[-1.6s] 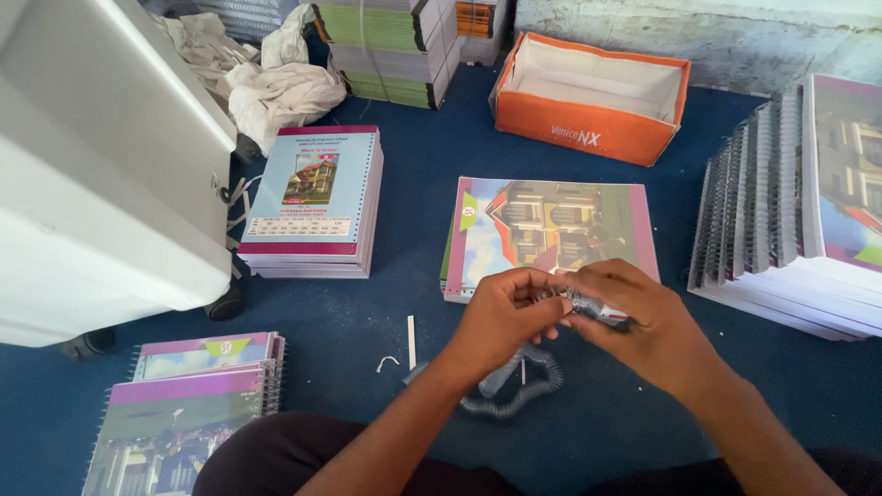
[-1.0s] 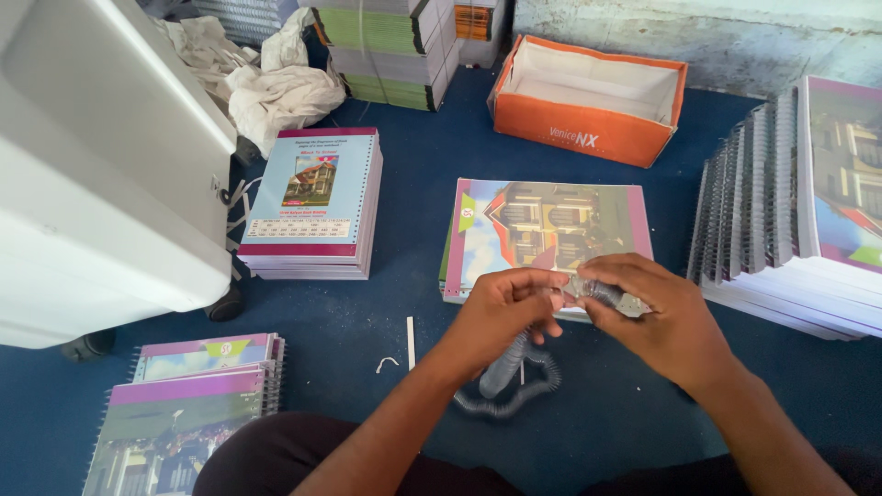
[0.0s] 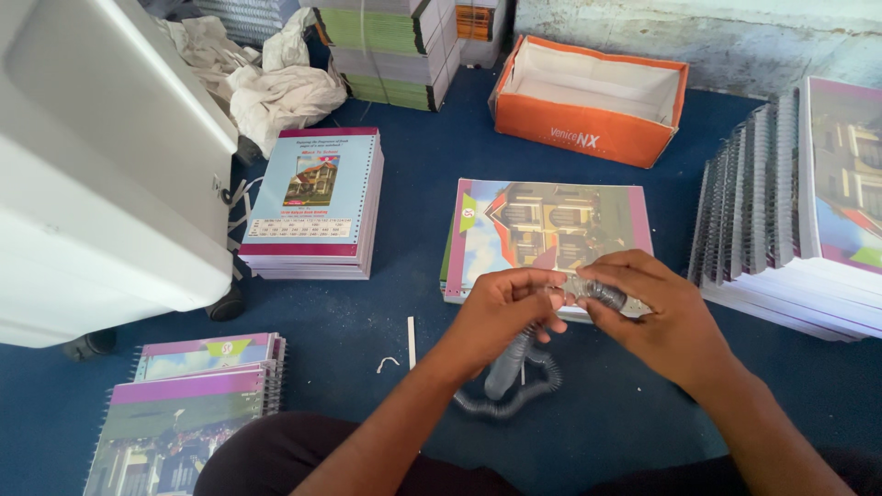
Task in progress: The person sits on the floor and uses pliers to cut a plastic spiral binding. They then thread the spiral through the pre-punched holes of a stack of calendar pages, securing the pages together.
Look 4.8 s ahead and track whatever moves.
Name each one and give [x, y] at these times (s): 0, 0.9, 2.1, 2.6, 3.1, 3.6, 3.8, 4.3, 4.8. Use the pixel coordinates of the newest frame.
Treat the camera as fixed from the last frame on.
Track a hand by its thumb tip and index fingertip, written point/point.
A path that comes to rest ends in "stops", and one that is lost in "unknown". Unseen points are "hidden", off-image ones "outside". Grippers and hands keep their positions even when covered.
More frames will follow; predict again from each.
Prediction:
left hand: [554, 299]/[564, 283] [555, 292]/[563, 281] [560, 298]/[561, 286] [569, 306]/[568, 290] [563, 303]/[563, 291] [572, 310]/[569, 288] [563, 301]/[570, 283] stops
right hand: [588, 314]/[582, 273] [585, 312]/[583, 270] [574, 324]/[573, 279] [580, 325]/[572, 281] [581, 323]/[575, 279] [577, 326]/[571, 283] [590, 315]/[587, 272] [576, 331]/[560, 282] [585, 316]/[580, 273]

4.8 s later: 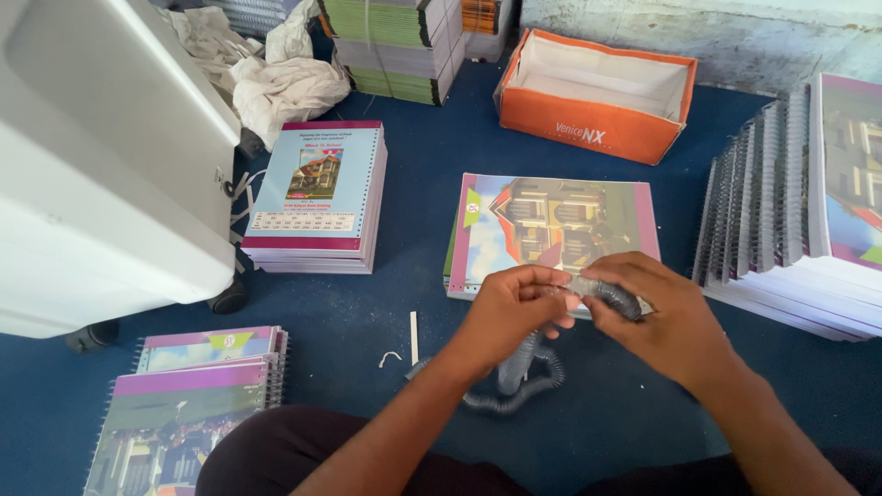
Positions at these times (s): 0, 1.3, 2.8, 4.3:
clear grey plastic spiral coil: [565, 292] [569, 306] [501, 286] [511, 296]
yellow and black cutting pliers: hidden [689, 388] [691, 353] [589, 327]
left hand: [567, 301]/[568, 283] [576, 307]/[581, 297] [494, 242]/[501, 248] [516, 257]/[524, 255]
right hand: [589, 314]/[584, 272] [593, 312]/[579, 286] [662, 333]/[689, 330] [584, 310]/[571, 332]

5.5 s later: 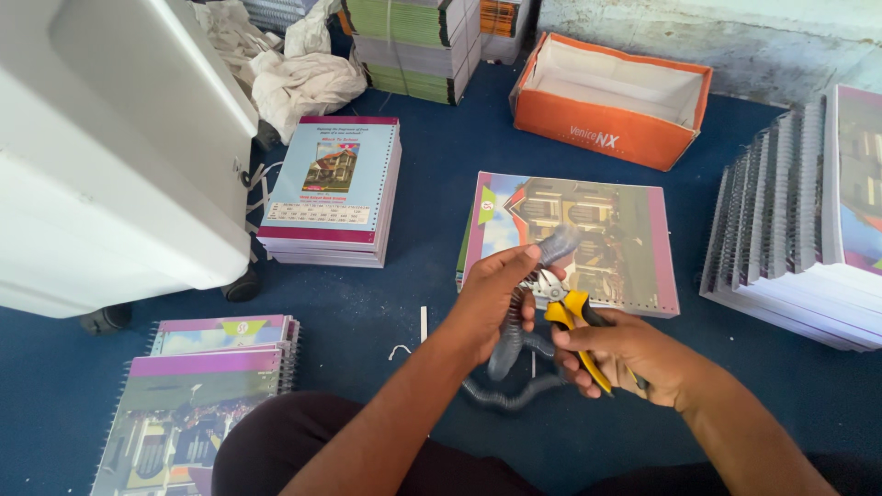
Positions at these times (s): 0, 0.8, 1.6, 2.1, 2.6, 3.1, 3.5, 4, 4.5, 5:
clear grey plastic spiral coil: [522, 292] [516, 300] [547, 294] [557, 287] [559, 279] [562, 270] [579, 262] [587, 257] [593, 255] [584, 260]
yellow and black cutting pliers: [579, 328] [594, 355] [628, 385] stops
left hand: [533, 251]/[556, 262] [538, 280]/[541, 284] [544, 302]/[549, 277] [558, 295]/[549, 276] [564, 279]/[560, 271] [557, 282]/[552, 266] [539, 267]/[537, 252] [522, 266]/[530, 267] [522, 264]/[519, 259] [496, 262]/[517, 265]
right hand: [560, 335]/[560, 340] [581, 382]/[596, 387] [615, 396]/[621, 367] [595, 296]/[580, 296] [583, 303]/[575, 290] [611, 284]/[603, 282] [651, 248]/[658, 276] [684, 242]/[671, 253] [695, 235]/[700, 264] [679, 241]/[680, 267]

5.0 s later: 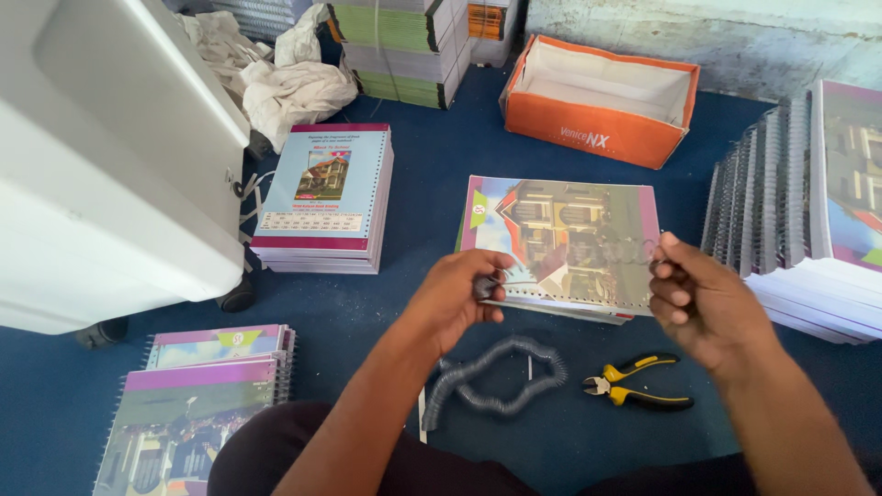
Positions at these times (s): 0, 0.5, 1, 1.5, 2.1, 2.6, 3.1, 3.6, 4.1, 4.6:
clear grey plastic spiral coil: [576, 259] [556, 231] [546, 226] [519, 233] [552, 229] [582, 275] [556, 276] [564, 286] [582, 271] [576, 271]
left hand: [489, 263]/[510, 266] [389, 221]/[392, 232] [280, 230]/[283, 230] [223, 247]/[225, 242] [410, 218]/[417, 229] [552, 288]/[550, 300] [546, 279]/[549, 280] [570, 307]/[563, 288] [564, 297]/[554, 272] [511, 276]/[529, 279]
right hand: [670, 238]/[671, 264] [749, 231]/[744, 244] [834, 223]/[827, 231] [813, 227]/[808, 233] [715, 224]/[710, 244] [657, 236]/[642, 253] [584, 299]/[572, 298] [588, 280]/[574, 272] [636, 253]/[626, 262] [651, 247]/[645, 256]

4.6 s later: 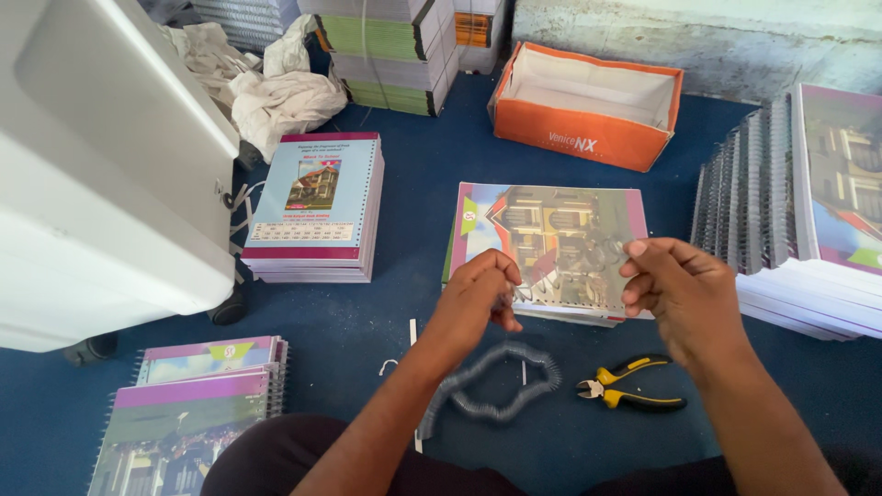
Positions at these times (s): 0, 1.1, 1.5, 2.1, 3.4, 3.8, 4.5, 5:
clear grey plastic spiral coil: [565, 273] [541, 277] [522, 220] [513, 229] [555, 272] [547, 273] stops
left hand: [501, 280]/[519, 282] [466, 256]/[479, 263] [349, 217]/[355, 225] [262, 246]/[267, 242] [521, 279]/[530, 298] [518, 279]/[532, 295] [542, 287]/[546, 294] [538, 285]/[528, 278]
right hand: [638, 247]/[633, 256] [620, 251]/[614, 259] [695, 224]/[696, 233] [760, 215]/[753, 220] [605, 260]/[595, 261] [597, 261]/[614, 255] [560, 299]/[551, 287] [570, 290]/[563, 285]

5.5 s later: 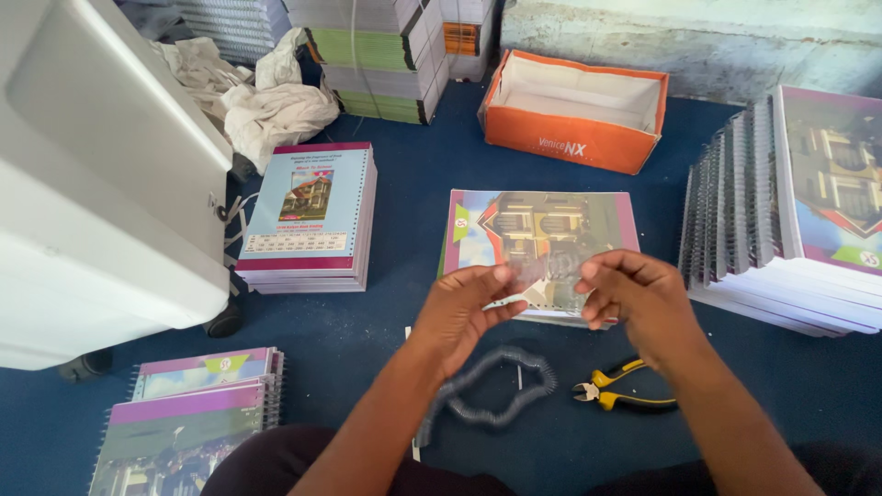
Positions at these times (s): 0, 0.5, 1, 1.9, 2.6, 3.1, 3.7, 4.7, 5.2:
clear grey plastic spiral coil: [546, 271] [512, 223] [479, 230] [489, 222] [546, 264] [501, 290] [493, 287] [495, 304] [502, 313]
left hand: [501, 271]/[514, 277] [336, 213]/[345, 221] [206, 235]/[218, 235] [258, 229]/[270, 230] [458, 260]/[464, 279] [515, 288]/[517, 267] [469, 300]/[485, 272] [508, 315]/[512, 281] [517, 330]/[518, 299]
right hand: [592, 269]/[584, 270] [664, 232]/[660, 242] [704, 223]/[698, 235] [703, 210]/[696, 217] [573, 263]/[569, 266] [513, 325]/[504, 315] [522, 304]/[520, 277] [524, 308]/[520, 307] [535, 314]/[533, 319]

